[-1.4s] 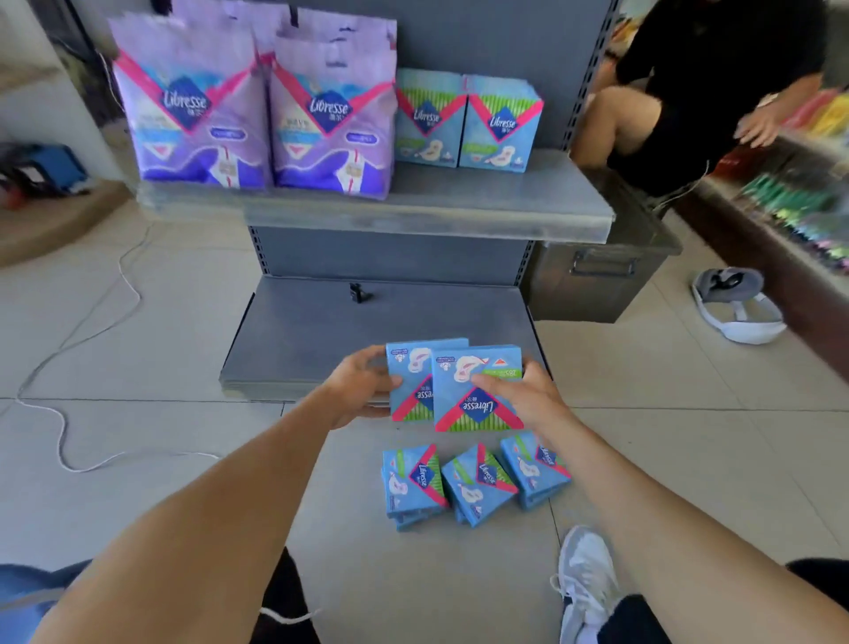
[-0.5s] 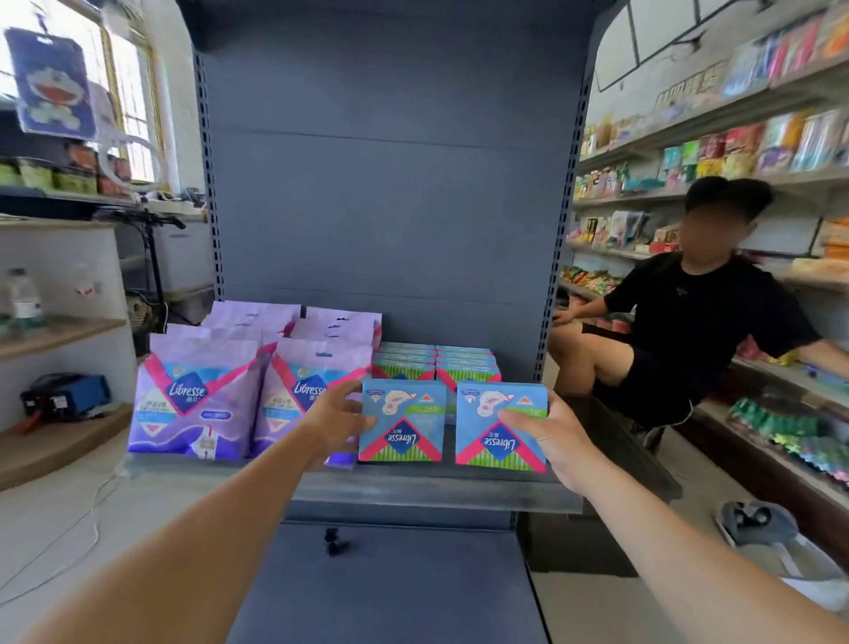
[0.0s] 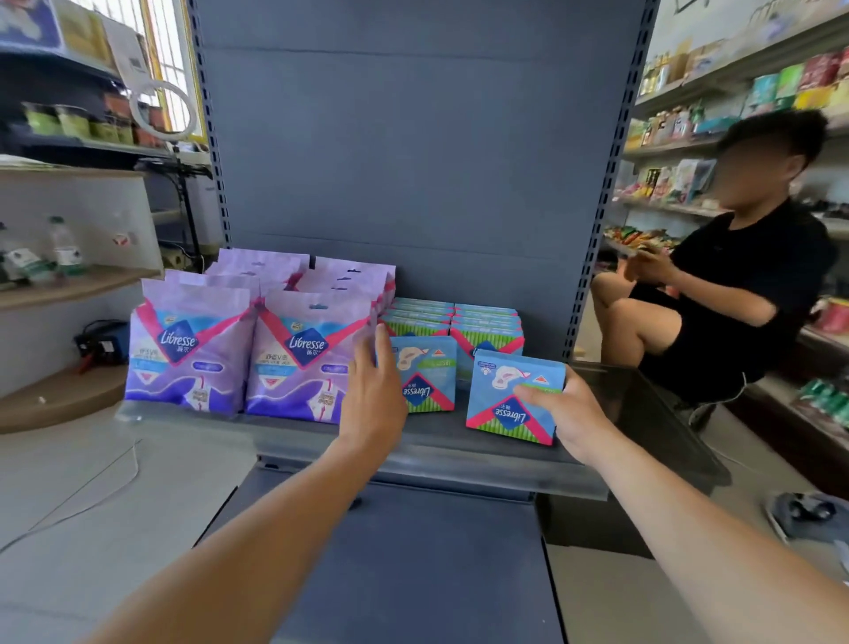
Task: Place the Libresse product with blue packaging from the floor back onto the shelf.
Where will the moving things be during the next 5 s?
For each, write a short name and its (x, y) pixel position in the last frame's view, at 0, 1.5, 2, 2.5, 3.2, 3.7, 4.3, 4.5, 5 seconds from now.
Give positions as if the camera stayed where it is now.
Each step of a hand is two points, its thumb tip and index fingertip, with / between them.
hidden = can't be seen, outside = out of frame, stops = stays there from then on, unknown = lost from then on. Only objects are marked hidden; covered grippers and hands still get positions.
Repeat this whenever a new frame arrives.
blue Libresse pack: (422, 374) (410, 355) (410, 356) (410, 362) stops
blue Libresse pack: (515, 397) (512, 393) (510, 392) (509, 392) (497, 377) (484, 371) stops
left hand: (382, 393)/(380, 331) (438, 387)/(438, 372) (435, 397)/(449, 371) (449, 418)/(439, 402) (457, 446)/(439, 399) (457, 445)/(438, 399) (457, 445)/(436, 399) (455, 443)/(433, 399) outside/(465, 623)
right hand: (511, 384)/(527, 370) (509, 381)/(521, 366) (508, 380)/(521, 365) (506, 381)/(519, 365) (498, 390)/(521, 365) (484, 384)/(510, 366) (507, 397)/(540, 371) (507, 420)/(524, 385) outside/(529, 631)

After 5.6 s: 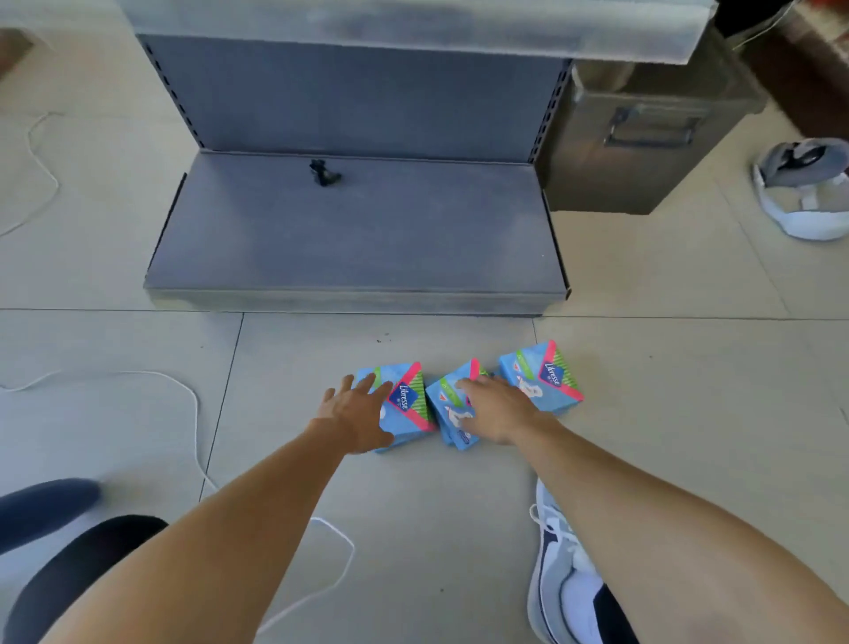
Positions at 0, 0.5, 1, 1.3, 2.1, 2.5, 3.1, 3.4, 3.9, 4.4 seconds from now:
blue Libresse pack: (398, 400) (379, 400) (362, 419) (334, 397) (482, 130) outside outside hidden hidden outside
blue Libresse pack: (388, 436) (388, 436) (352, 433) (327, 431) (334, 203) (309, 102) hidden hidden hidden hidden
left hand: (392, 433)/(390, 376) (361, 476)/(332, 442) (377, 439)/(373, 445) (333, 417)/(316, 411) (311, 193)/(310, 176) outside/(362, 28) outside outside outside outside
right hand: (463, 417)/(465, 391) (387, 414)/(385, 372) (375, 429)/(384, 390) (347, 405)/(367, 370) (470, 164)/(473, 154) (429, 47)/outside outside outside outside outside

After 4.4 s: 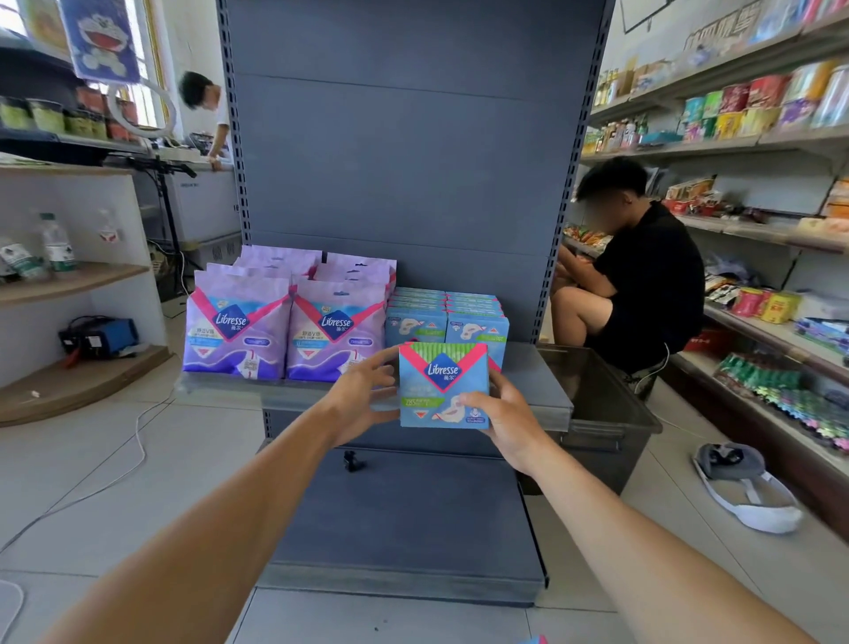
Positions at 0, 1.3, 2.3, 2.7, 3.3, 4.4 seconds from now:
blue Libresse pack: (444, 385) (493, 351) (483, 350) stops
left hand: (393, 370)/(413, 352) (391, 358)/(388, 327) (444, 374)/(442, 341) (445, 375)/(442, 344) (450, 399)/(432, 382) (452, 549)/(445, 503)
right hand: (453, 394)/(458, 374) (513, 354)/(519, 351) (496, 355)/(507, 353) (493, 354)/(504, 353) (492, 359)/(513, 351) (536, 549)/(548, 525)

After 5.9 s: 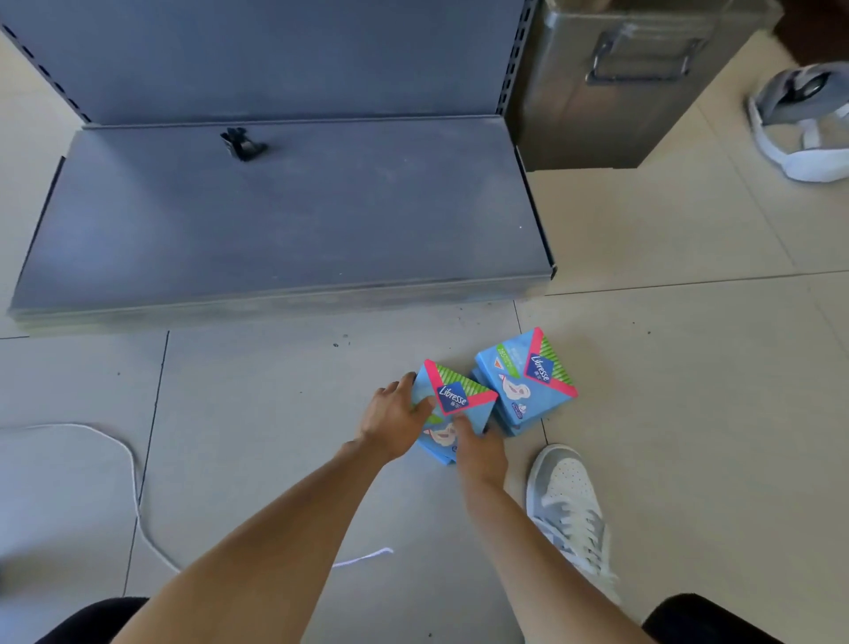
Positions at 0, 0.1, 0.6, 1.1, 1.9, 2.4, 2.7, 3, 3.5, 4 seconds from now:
stacked pair of blue Libresse packs: (452, 406) (446, 408) (388, 373) (381, 170) hidden outside outside outside outside outside
left hand: (428, 397)/(417, 382) (419, 399)/(411, 393) (362, 378)/(347, 337) (283, 222)/(267, 160) unknown
right hand: (456, 411)/(468, 426) (446, 412)/(460, 420) (398, 371)/(419, 367) (437, 194)/(468, 197) unknown

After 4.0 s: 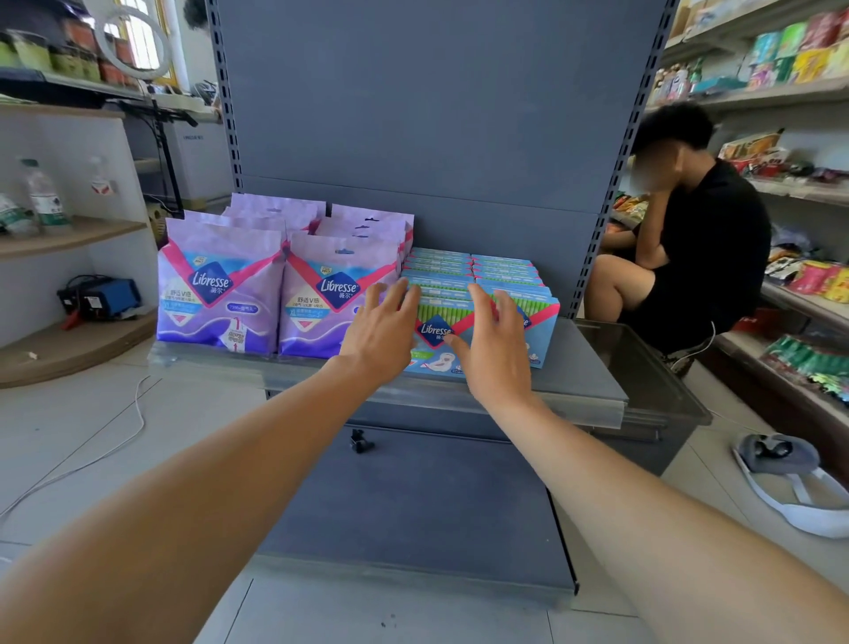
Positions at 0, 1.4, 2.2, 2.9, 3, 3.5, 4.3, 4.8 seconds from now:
left hand: (407, 343)/(411, 285) (414, 406)/(425, 343) outside/(416, 594) outside outside/(532, 633) outside outside (435, 597)/(444, 604)
right hand: (449, 338)/(470, 290) (442, 429)/(449, 362) outside outside outside outside outside outside

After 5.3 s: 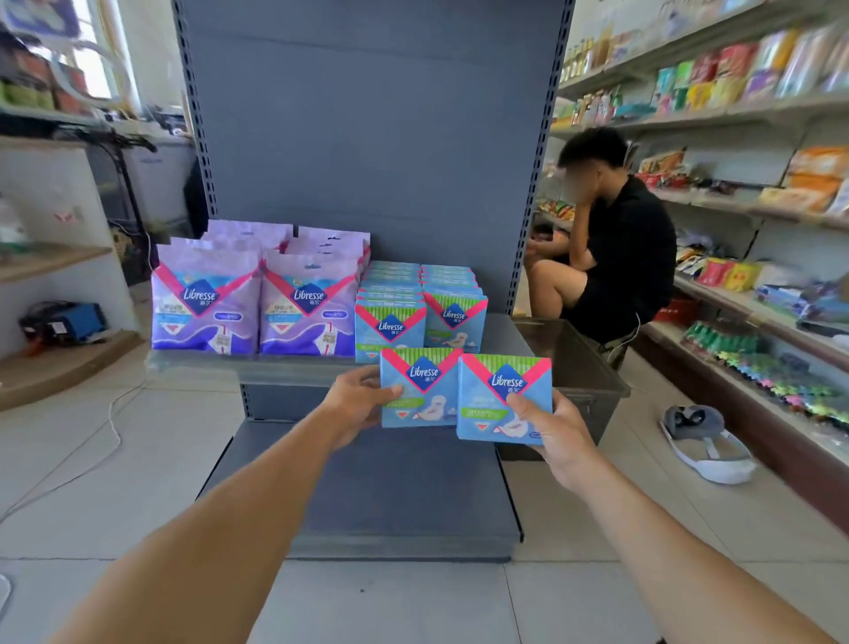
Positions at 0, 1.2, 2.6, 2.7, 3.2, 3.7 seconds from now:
blue Libresse pack: (504, 398) (517, 333) (465, 332) (460, 330) (453, 331) (454, 335)
blue Libresse pack: (419, 386) (464, 329) hidden hidden hidden hidden
left hand: (402, 393)/(397, 381) (435, 332)/(439, 334) (450, 351)/(443, 350) (442, 361)/(435, 363) (412, 383)/(405, 369) (405, 383)/(397, 362)
right hand: (506, 401)/(511, 395) (524, 329)/(528, 321) (468, 328)/(476, 325) (464, 330)/(477, 328) (460, 332)/(481, 329) (463, 340)/(484, 334)

